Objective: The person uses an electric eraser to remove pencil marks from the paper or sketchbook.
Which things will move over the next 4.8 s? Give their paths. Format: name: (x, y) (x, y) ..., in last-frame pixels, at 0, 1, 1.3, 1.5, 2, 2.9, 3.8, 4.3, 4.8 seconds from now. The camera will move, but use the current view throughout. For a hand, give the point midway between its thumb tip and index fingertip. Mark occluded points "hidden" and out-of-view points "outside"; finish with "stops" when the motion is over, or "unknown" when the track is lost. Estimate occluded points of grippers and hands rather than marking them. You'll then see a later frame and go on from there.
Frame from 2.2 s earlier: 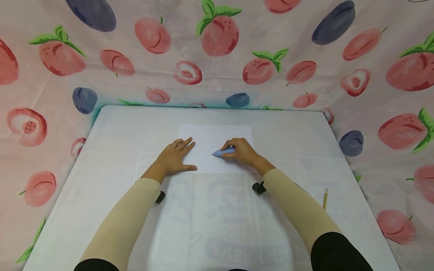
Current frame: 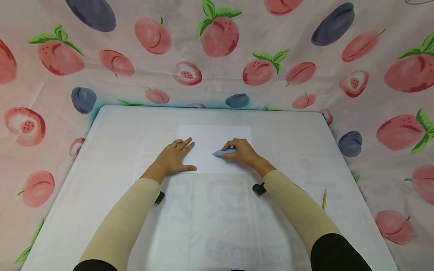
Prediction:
light blue electric eraser: (224, 152) (228, 152) (229, 152) (230, 153) (234, 152) (236, 150) (246, 141) (253, 139) (263, 140)
right hand: (223, 154) (226, 154) (228, 154) (229, 154) (233, 154) (236, 151) (245, 141) (254, 138) (263, 139)

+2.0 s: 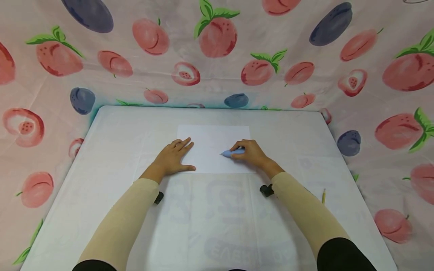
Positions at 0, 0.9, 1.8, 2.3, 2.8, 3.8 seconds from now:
light blue electric eraser: (233, 152) (235, 150) (245, 141) (252, 138) (262, 140) (262, 144)
right hand: (232, 154) (235, 151) (244, 141) (252, 138) (262, 139) (262, 143)

